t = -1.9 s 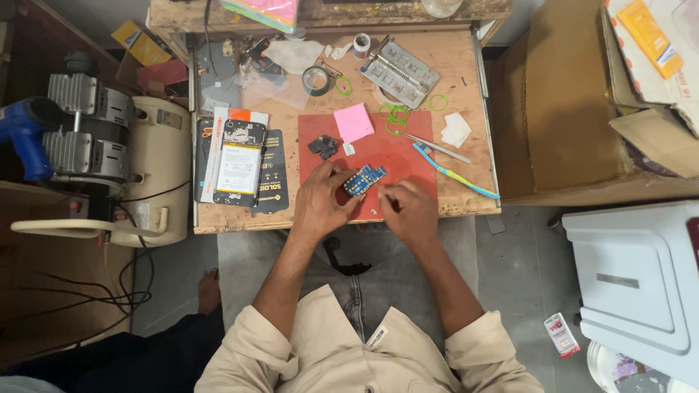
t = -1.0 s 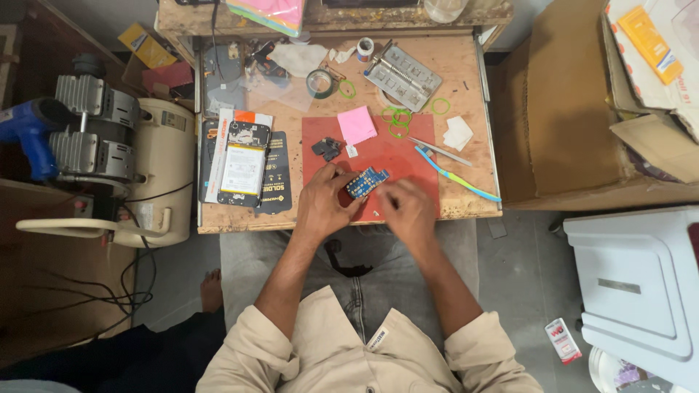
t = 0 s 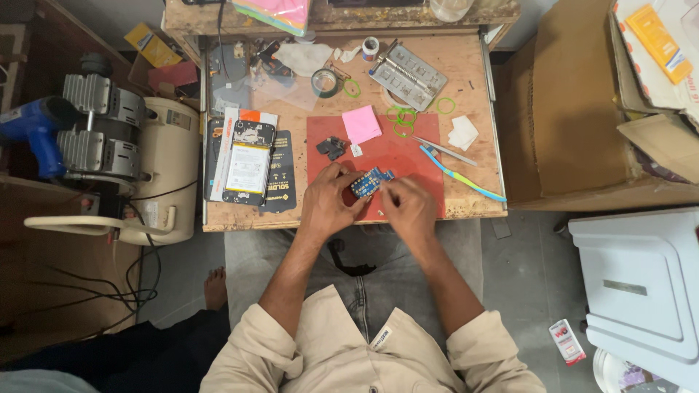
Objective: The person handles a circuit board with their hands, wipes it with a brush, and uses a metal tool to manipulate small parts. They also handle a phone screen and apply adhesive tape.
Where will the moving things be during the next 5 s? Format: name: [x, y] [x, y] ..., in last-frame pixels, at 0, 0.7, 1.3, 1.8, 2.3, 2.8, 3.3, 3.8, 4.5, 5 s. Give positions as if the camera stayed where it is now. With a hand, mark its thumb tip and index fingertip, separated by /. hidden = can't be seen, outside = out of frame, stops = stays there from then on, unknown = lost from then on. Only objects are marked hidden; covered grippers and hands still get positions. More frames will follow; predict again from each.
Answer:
right hand: [383, 187]/[385, 185] [380, 188]/[381, 184] [387, 183]/[389, 176] [382, 183]/[384, 177] [385, 178]/[388, 172] [387, 178]/[390, 171] [389, 181]/[391, 177] [390, 181]/[392, 181] [389, 183]/[391, 180] [384, 179]/[386, 172]

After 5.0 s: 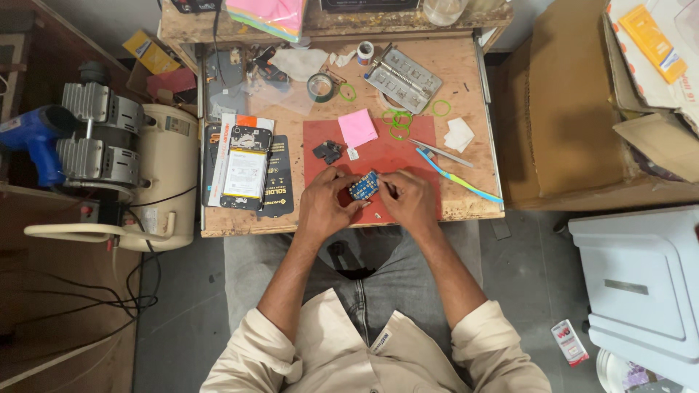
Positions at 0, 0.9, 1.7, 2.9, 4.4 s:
small metal blade: [384, 185] [382, 185] [385, 184] [375, 179] [377, 204]
left hand: [367, 206]/[358, 178] [367, 207]/[359, 179] [367, 206]/[357, 179] [340, 196]/[354, 166] [370, 217]/[358, 171]
right hand: [380, 181]/[382, 175] [381, 185]/[381, 180] [384, 185]/[389, 184] [383, 184]/[381, 174] [379, 206]/[383, 206]

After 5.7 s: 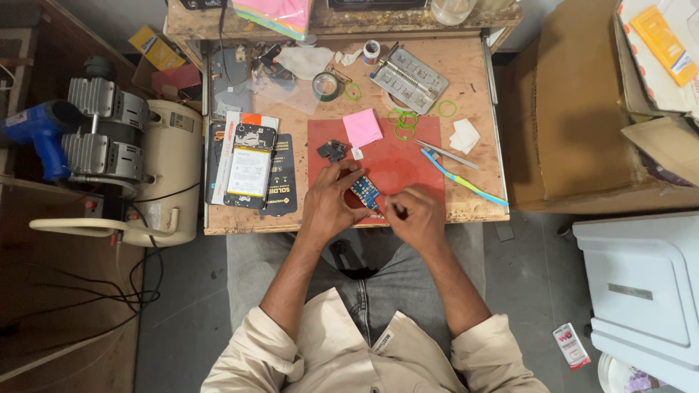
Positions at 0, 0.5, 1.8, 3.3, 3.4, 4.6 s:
blue circuit board: [365, 191] [365, 191] [363, 190] [361, 177] stops
metal tweezers: [448, 154] [448, 154] [404, 144] [413, 173] [414, 173] [405, 175]
small metal blade: [387, 200] [405, 176] hidden hidden hidden hidden
left hand: [374, 217]/[364, 171] [375, 218]/[366, 169] [369, 213]/[363, 173] [355, 191]/[354, 163] [356, 190]/[354, 164] [365, 192]/[350, 166]
right hand: [388, 201]/[393, 204] [408, 184]/[410, 175] [394, 149]/[391, 143] [387, 170]/[387, 166] [387, 171]/[387, 167] [390, 174]/[392, 170]

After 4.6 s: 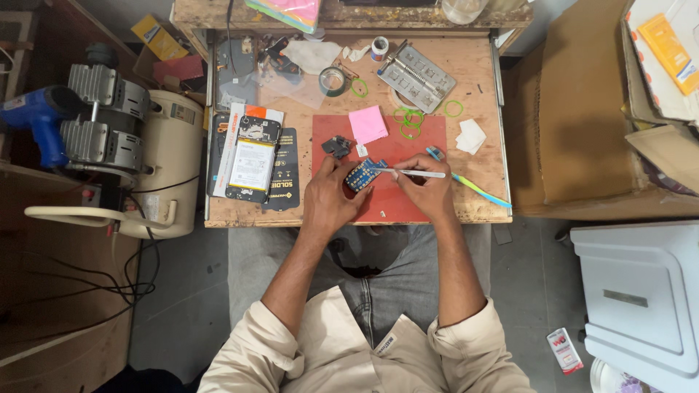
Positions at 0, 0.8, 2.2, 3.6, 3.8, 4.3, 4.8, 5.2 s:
blue and green toothbrush: [465, 182] [465, 182] [409, 183] [411, 173] [400, 176] [414, 171] [423, 170] [424, 168]
metal tweezers: [414, 172] [408, 177] [449, 152] stops
right hand: [394, 173]/[397, 169] [394, 175]/[394, 169] [381, 185]/[384, 179] [399, 171]/[392, 170] [384, 178]/[379, 177] [396, 170]/[394, 168] stops

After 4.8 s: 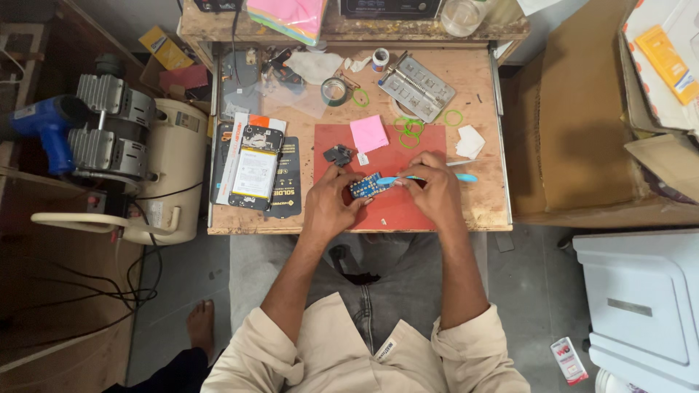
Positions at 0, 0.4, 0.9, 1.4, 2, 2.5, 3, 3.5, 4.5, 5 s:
blue and green toothbrush: [424, 178] [424, 176] [421, 174] [414, 177] [389, 183] [390, 182] [394, 180] [398, 184] stops
right hand: [394, 183]/[398, 175] [396, 180]/[399, 175] [395, 179]/[399, 174] [387, 184]/[391, 178] [368, 194]/[368, 189] [370, 193]/[369, 186] [372, 190]/[372, 183] [374, 195]/[374, 185] [379, 197]/[378, 187] [379, 198]/[377, 188]

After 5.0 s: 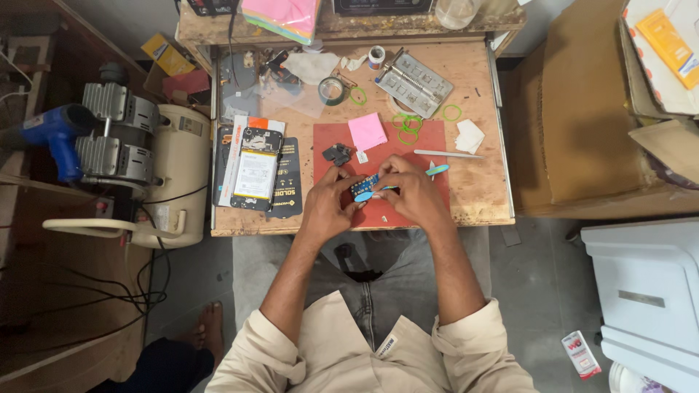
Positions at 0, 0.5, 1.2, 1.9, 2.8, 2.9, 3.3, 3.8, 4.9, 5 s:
blue circuit board: [365, 187] [365, 185] [368, 171] [395, 193] [397, 200] stops
blue and green toothbrush: [401, 184] [403, 183] [440, 167] [437, 158] stops
left hand: [362, 206]/[364, 177] [363, 205]/[362, 177] [356, 185]/[351, 186] [371, 207]/[371, 209] [372, 215]/[373, 216] stops
right hand: [378, 196]/[376, 186] [379, 194]/[379, 185] [410, 166]/[414, 151] [412, 181]/[409, 154] [419, 189]/[408, 160] [419, 190]/[408, 161] [419, 192]/[406, 162] [420, 196]/[409, 167] stops

